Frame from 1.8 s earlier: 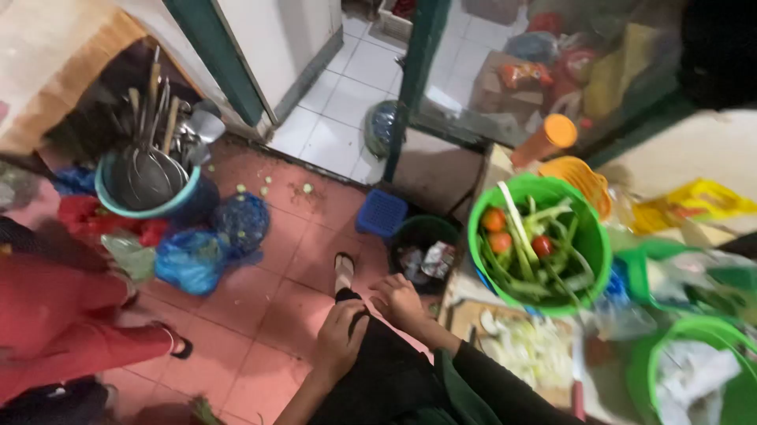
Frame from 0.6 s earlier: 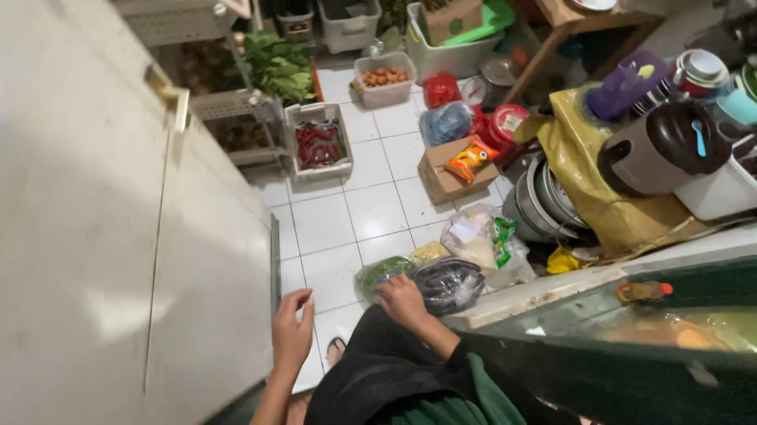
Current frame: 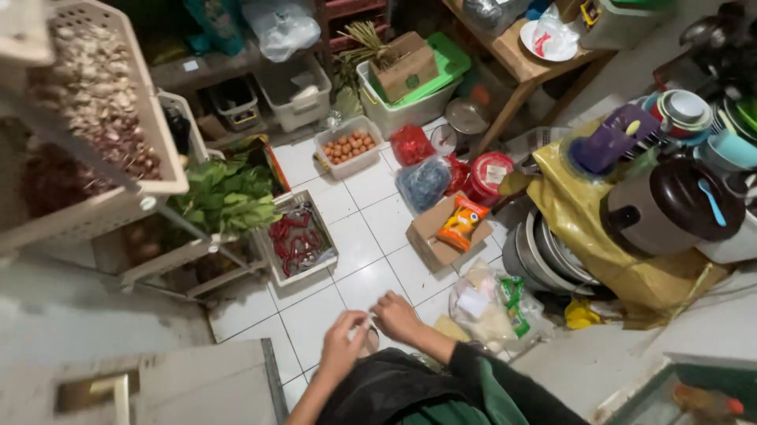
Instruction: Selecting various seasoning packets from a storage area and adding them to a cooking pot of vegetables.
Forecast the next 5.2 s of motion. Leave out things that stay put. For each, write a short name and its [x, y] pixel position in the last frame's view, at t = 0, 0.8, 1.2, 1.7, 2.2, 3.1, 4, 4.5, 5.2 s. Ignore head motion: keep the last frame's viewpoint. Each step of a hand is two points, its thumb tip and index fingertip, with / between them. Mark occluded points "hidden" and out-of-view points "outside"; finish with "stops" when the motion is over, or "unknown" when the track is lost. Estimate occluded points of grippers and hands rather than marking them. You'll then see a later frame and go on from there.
left hand: [364, 326]/[365, 316] [305, 74]/[304, 71] [279, 28]/[275, 24] outside outside outside outside outside outside
right hand: [376, 320]/[372, 310] [353, 118]/[352, 115] [322, 29]/[310, 24] outside outside outside outside outside outside

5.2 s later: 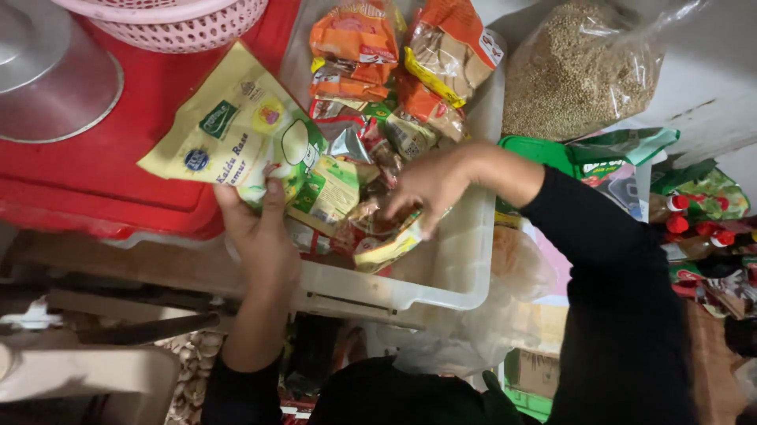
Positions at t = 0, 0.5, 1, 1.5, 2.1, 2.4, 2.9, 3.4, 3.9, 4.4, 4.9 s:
yellow Totole mushroom seasoning pouch: [242, 137] [261, 128] [302, 166] [339, 199] [339, 199] [339, 199] [339, 199] hidden hidden hidden hidden
yellow Totole mushroom seasoning pouch: [390, 244] [386, 215] [279, 130] [248, 145] [223, 154] [266, 190] [566, 402] outside outside outside outside
red Royco seasoning packet: [361, 224] [361, 224] [361, 224] [384, 233] [420, 189] [543, 198] [652, 416] outside outside outside outside
left hand: [274, 181]/[243, 157] [285, 180]/[253, 149] [305, 189]/[277, 153] [259, 182]/[243, 162] [242, 190]/[229, 166] [243, 223]/[228, 185] [542, 403]/[547, 372] outside outside outside outside
right hand: [429, 240]/[391, 217] [408, 195]/[398, 194] [335, 123]/[338, 118] [396, 231]/[375, 204] [429, 182]/[414, 159] [531, 188]/[532, 173] [673, 406]/[662, 397] outside outside outside outside

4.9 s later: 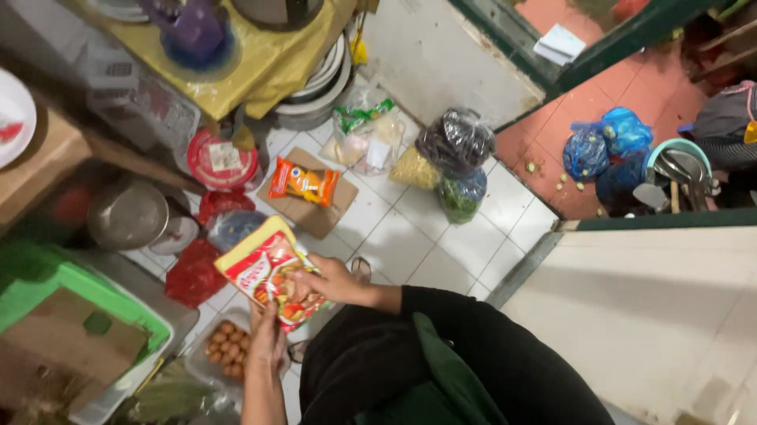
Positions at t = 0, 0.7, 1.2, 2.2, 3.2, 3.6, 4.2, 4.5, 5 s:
yellow Totole mushroom seasoning pouch: [248, 246] [274, 156] [287, 141] [294, 132] [294, 130] [298, 132] [300, 136] [307, 134] [301, 132]
red Royco seasoning packet: [278, 279] [303, 176] [306, 153] [309, 149] [311, 146] [314, 148] [308, 146] [315, 140] [312, 134]
white and red Sasa packet: hidden hidden hidden hidden [376, 147] [370, 134] [327, 152] [321, 155] [316, 154]
translucent white plastic grocery bag: [369, 139] [369, 139] [360, 131] [368, 134] [370, 132] [363, 122] stops
left hand: [268, 297]/[258, 278] [302, 191]/[297, 181] [306, 163]/[302, 157] [311, 158]/[307, 150] [313, 156]/[311, 149] stops
right hand: [295, 276]/[301, 269] [351, 181]/[351, 176] [353, 140]/[348, 134] [386, 152]/[386, 149] [379, 152]/[383, 149] [370, 134]/[372, 128] [331, 148]/[331, 140] [328, 150]/[329, 143] [377, 133]/[379, 127]

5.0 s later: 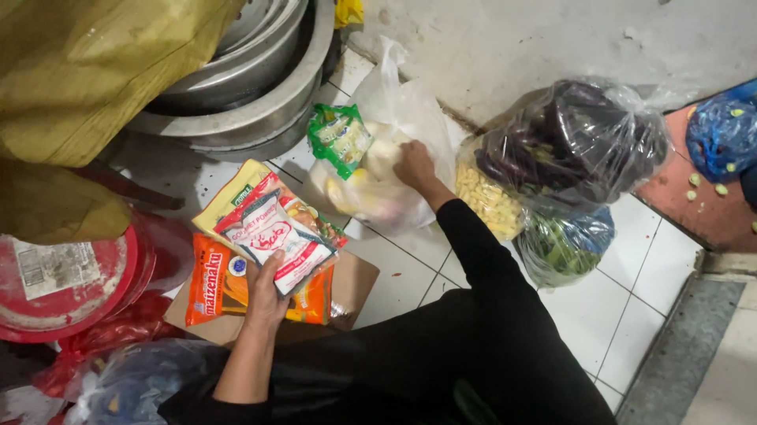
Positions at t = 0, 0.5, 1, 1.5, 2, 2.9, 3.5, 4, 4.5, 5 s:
yellow Totole mushroom seasoning pouch: [234, 196] [226, 197] [219, 192] [196, 204] [11, 325] hidden hidden hidden hidden hidden
red Royco seasoning packet: [260, 198] [254, 196] [251, 192] [237, 199] [106, 314] hidden hidden hidden hidden hidden
white and red Sasa packet: [279, 241] [272, 241] [268, 239] [263, 244] [132, 394] hidden hidden hidden hidden hidden
clear bag of sugar: [386, 153] [383, 162] [380, 161] [364, 166] [133, 325] hidden hidden hidden hidden hidden
left hand: [281, 251]/[275, 229] [273, 250]/[266, 228] [268, 248]/[263, 226] [264, 255]/[256, 234] [125, 421]/[146, 372] unknown
right hand: [403, 161]/[406, 148] [391, 185]/[402, 150] [388, 186]/[390, 150] [389, 189]/[376, 163] [198, 340]/[172, 286] unknown

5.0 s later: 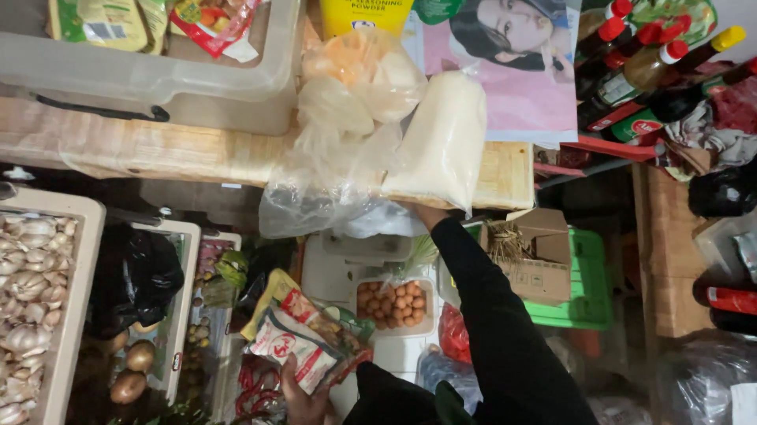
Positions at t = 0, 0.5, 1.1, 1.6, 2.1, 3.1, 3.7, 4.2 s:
yellow Totole mushroom seasoning pouch: [274, 295] [274, 304] [272, 298] [271, 304] [270, 282] [369, 70] [383, 200] outside
red Royco seasoning packet: [310, 315] [313, 326] [313, 319] [311, 329] [306, 315] [396, 138] [413, 262] outside
white and red Sasa packet: [292, 349] [293, 358] [292, 349] [291, 362] [284, 348] [354, 153] [366, 271] outside
clear bag of sugar: [439, 142] [439, 142] [439, 142] [439, 142] [439, 142] [439, 142] [474, 213] outside
white and blue salt packet: hidden hidden hidden hidden [443, 214] [480, 168] [526, 301] outside
left hand: [325, 377]/[291, 355] [290, 367]/[306, 350] [288, 357]/[303, 340] [322, 391]/[290, 363] [278, 354]/[298, 334] [347, 165]/[370, 145] [359, 281]/[386, 257] outside
right hand: [396, 186]/[397, 168] [407, 195]/[409, 177] [393, 201]/[395, 189] [393, 202]/[404, 190] [435, 200]/[472, 195] [517, 138]/[487, 126] [561, 296]/[506, 207] outside

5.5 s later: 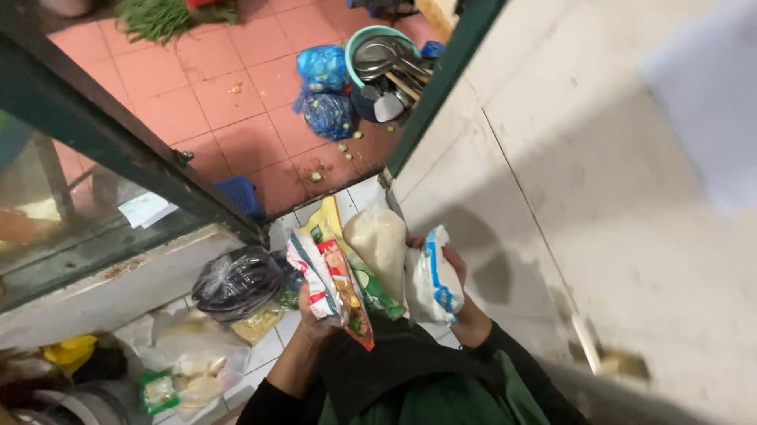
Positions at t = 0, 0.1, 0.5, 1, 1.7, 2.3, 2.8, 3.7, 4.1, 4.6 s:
yellow Totole mushroom seasoning pouch: [337, 242] [328, 222] [261, 109] outside outside outside outside outside outside outside
red Royco seasoning packet: [343, 283] [335, 262] [280, 147] [202, 27] outside outside outside outside outside outside
white and red Sasa packet: [312, 275] [304, 255] [246, 144] [163, 30] [64, 2] outside outside outside outside outside
clear bag of sugar: [377, 242] [364, 216] [291, 77] outside outside outside outside outside outside outside
white and blue salt packet: [433, 277] [421, 243] [349, 93] outside outside outside outside outside outside outside
left hand: [309, 279]/[339, 268] [300, 256]/[327, 241] [246, 145]/[267, 130] [165, 37]/[193, 26] [69, 3]/outside outside outside outside outside outside
right hand: [442, 244]/[416, 239] [428, 207]/[402, 204] [353, 61]/[331, 70] outside outside outside outside outside outside outside

